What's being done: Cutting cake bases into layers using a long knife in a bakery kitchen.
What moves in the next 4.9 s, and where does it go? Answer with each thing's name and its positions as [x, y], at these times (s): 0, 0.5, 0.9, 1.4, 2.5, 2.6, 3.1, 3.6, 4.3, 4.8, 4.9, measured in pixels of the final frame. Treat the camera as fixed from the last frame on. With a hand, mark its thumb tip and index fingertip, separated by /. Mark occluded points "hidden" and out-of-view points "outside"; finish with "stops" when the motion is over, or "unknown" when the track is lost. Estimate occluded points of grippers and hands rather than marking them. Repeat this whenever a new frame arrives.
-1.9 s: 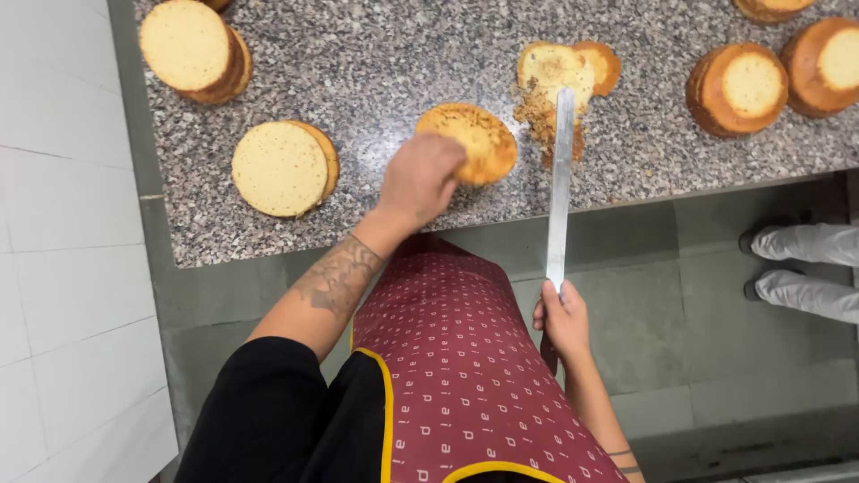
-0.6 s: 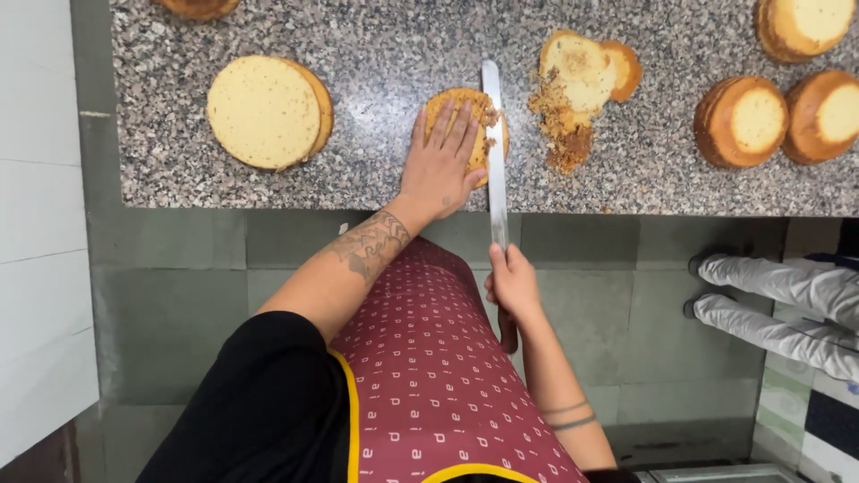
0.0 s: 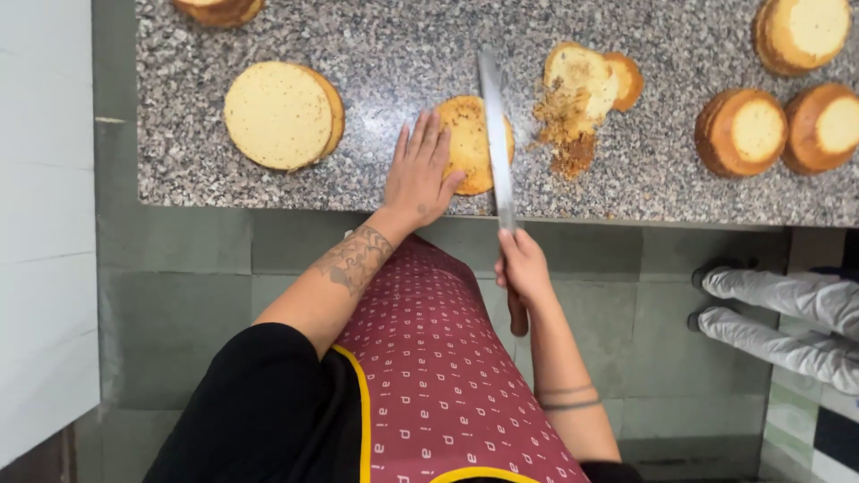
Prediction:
long knife with wooden handle: [503, 192] [482, 174] [474, 186] [490, 188] [454, 191] [495, 155] [575, 174] [534, 189] [483, 207] [511, 171] [539, 170]
cake layer with browned crust face: [468, 145] [468, 145] [468, 145] [468, 145] [468, 145] [468, 145] [476, 139] [443, 41] [317, 74] [335, 84] [335, 82]
left hand: [463, 169]/[446, 122] [461, 175]/[446, 125] [461, 176]/[444, 125] [415, 141]/[407, 111] [410, 122]/[407, 103] [431, 115]/[438, 77] [454, 125]/[427, 115] [431, 43]/[420, 20] [305, 75]/[286, 62] [325, 84]/[307, 66] [323, 83]/[302, 62]
right hand: [505, 228]/[502, 243] [484, 221]/[485, 239] [477, 233]/[480, 250] [495, 227]/[493, 243] [464, 231]/[464, 247] [495, 223]/[493, 236] [564, 231]/[566, 230] [499, 255]/[502, 224] [497, 243]/[495, 218] [516, 209]/[515, 190] [550, 202]/[551, 177]

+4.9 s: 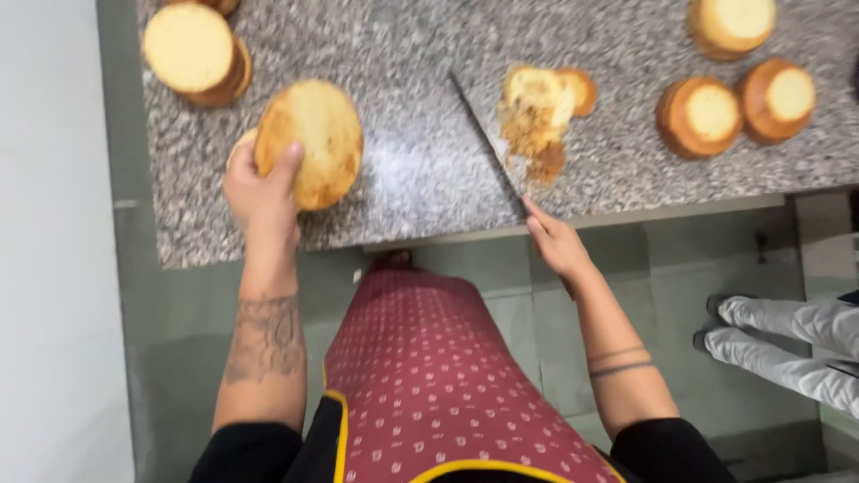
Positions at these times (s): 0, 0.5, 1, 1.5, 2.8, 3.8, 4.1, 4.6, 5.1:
long knife with wooden handle: [515, 190] [596, 224] [508, 336] [536, 338] [520, 361] [504, 363] [509, 363] [510, 353] [505, 351]
cake layer with browned crust face: [310, 144] [356, 147] [407, 167] [404, 185] [404, 185] hidden hidden hidden hidden
pale cake layer cut on both sides: [246, 148] [246, 148] [246, 148] [250, 184] [394, 186] [394, 186] [394, 186] [394, 186] [405, 187]
cake layer with golden rim: [282, 171] [282, 171] [282, 171] [282, 171] [269, 170] [396, 189] [398, 193] [382, 187] [393, 184]
left hand: [297, 147]/[277, 132] [350, 146]/[333, 131] [400, 237]/[405, 202] [248, 188]/[218, 189] [316, 167]/[278, 151] [385, 176]/[359, 150] [390, 173]/[372, 158] [383, 211]/[375, 191] [380, 170]/[355, 159]
right hand: [530, 219]/[528, 195] [574, 253]/[558, 266] [529, 377]/[520, 400] [536, 343]/[527, 356] [514, 361]/[508, 376] [501, 360]/[496, 375] [505, 361]/[501, 376] [507, 353]/[504, 371] [503, 350]/[500, 364]

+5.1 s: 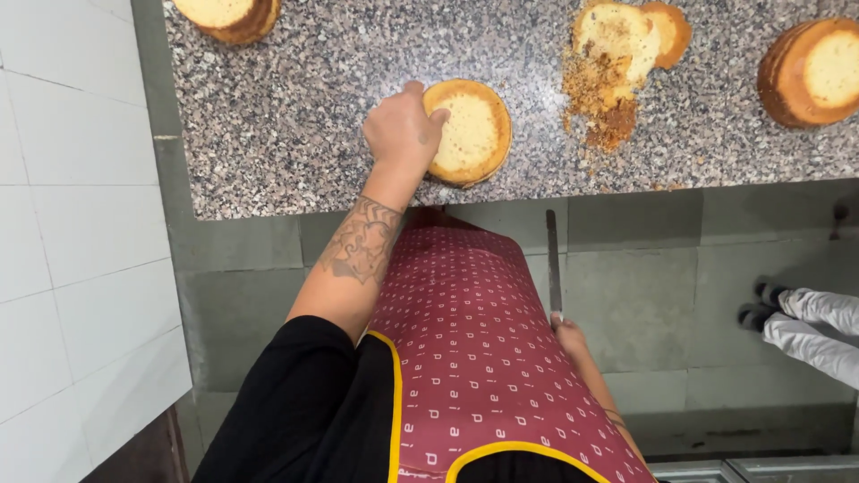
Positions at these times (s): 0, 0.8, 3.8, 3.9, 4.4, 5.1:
long knife with wooden handle: [556, 311] [559, 311] [512, 297] [513, 293] [640, 271] [794, 254]
cake layer with browned crust face: hidden [485, 142] outside stops
pale cake layer cut on both sides: [479, 137] [491, 143] outside stops
cake layer with golden rim: [463, 131] [484, 155] outside stops
thick round sponge cake: hidden outside outside outside [456, 70] [446, 64]
left hand: [446, 114]/[419, 101] [469, 148]/[460, 117] outside outside [437, 57]/[387, 32] [429, 155]/[360, 88]
right hand: [554, 310]/[548, 324] [559, 309]/[549, 322] [521, 306]/[520, 320] [508, 303]/[514, 318] [634, 266]/[623, 280] [742, 260]/[717, 259]

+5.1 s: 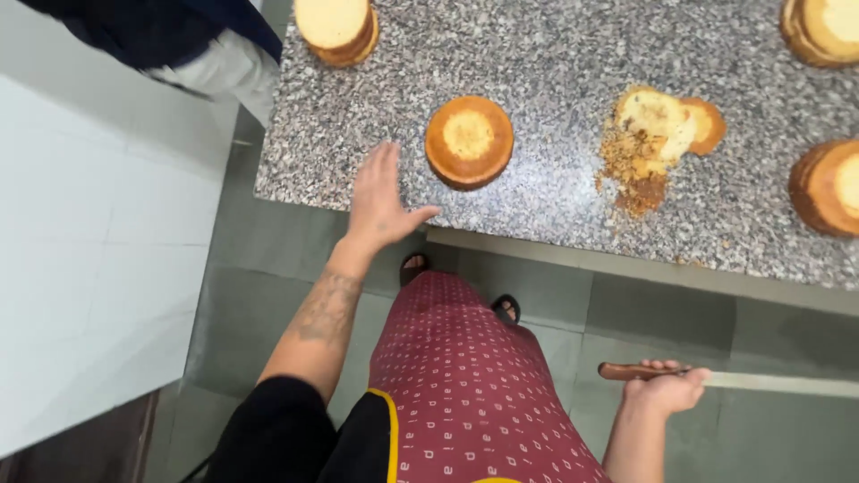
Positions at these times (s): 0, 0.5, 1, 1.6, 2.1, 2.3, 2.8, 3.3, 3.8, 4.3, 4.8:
long knife with wooden handle: [758, 382] [527, 273] [539, 249] [624, 247] [577, 219] [561, 214] [558, 233] [541, 222] [531, 223] [523, 223] [520, 247]
thick round sponge cake: [468, 141] [472, 78] [490, 72] [514, 96] [534, 159] [530, 153] stops
left hand: [437, 210]/[393, 143] [475, 133]/[459, 49] [507, 114]/[523, 56] [522, 110]/[500, 51] [529, 219]/[495, 135] [528, 210]/[493, 130] [528, 208]/[498, 130] [524, 205]/[495, 131] [515, 202]/[486, 129] [510, 200]/[482, 129] [500, 193]/[483, 130]
right hand: [710, 377]/[687, 372] [526, 339]/[523, 332] [561, 311]/[560, 278] [613, 277]/[621, 265] [565, 265]/[559, 281] [556, 252]/[551, 267] [553, 274]/[547, 292] [539, 265]/[536, 284] [530, 262]/[527, 281] [521, 266]/[520, 286] [526, 292]/[524, 310]

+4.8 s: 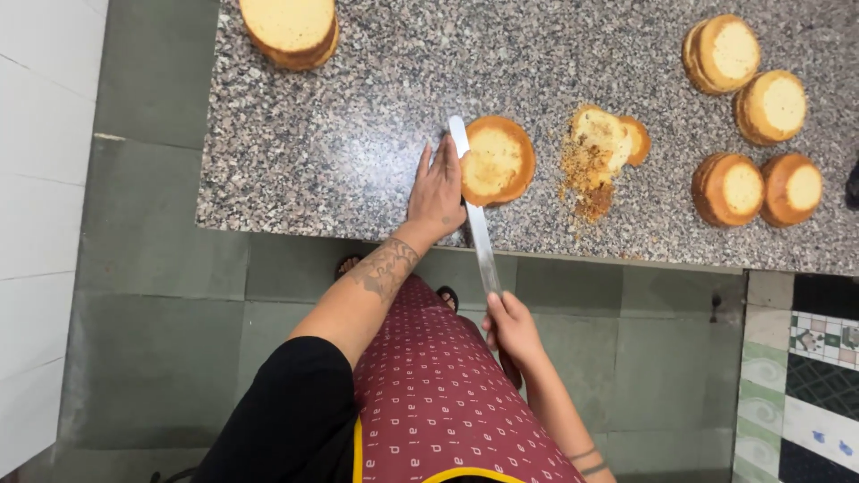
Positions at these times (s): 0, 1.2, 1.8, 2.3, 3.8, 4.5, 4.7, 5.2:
long knife with wooden handle: [483, 252] [589, 250] [562, 256] [562, 251] [550, 251] [536, 249] [528, 253] [520, 244]
thick round sponge cake: [493, 160] [512, 157] [514, 188] [449, 219] [525, 184] [511, 176] stops
left hand: [461, 200]/[447, 139] [503, 153]/[487, 111] [545, 179]/[548, 136] [454, 209]/[418, 182] [554, 222]/[539, 165] [552, 228]/[531, 166] [552, 226]/[532, 162] [553, 223]/[530, 159]
right hand: [493, 295]/[491, 313] [567, 287]/[554, 298] [553, 288]/[543, 298] [551, 289]/[542, 300] [546, 278]/[538, 293] [530, 284]/[526, 300] [523, 300]/[519, 315] [516, 288]/[511, 302]

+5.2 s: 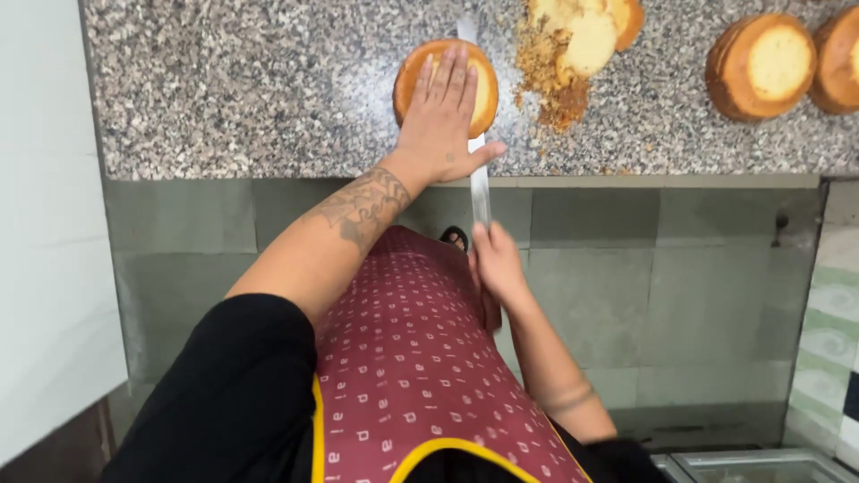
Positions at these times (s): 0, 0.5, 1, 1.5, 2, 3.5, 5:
long knife with wooden handle: [479, 177] [457, 154] [449, 152] [435, 160] [412, 156] [469, 219] [523, 198]
left hand: [504, 147]/[469, 65] [503, 143]/[467, 62] [501, 142]/[467, 59] [495, 137]/[456, 59] [500, 135]/[457, 56] [327, 14]/outside [316, 44]/[282, 27]
right hand: [476, 230]/[473, 246] [458, 200]/[459, 220] [455, 194]/[457, 216] [441, 192]/[444, 206] [430, 201]/[433, 218] [488, 259]/[506, 268] [518, 252]/[517, 267]

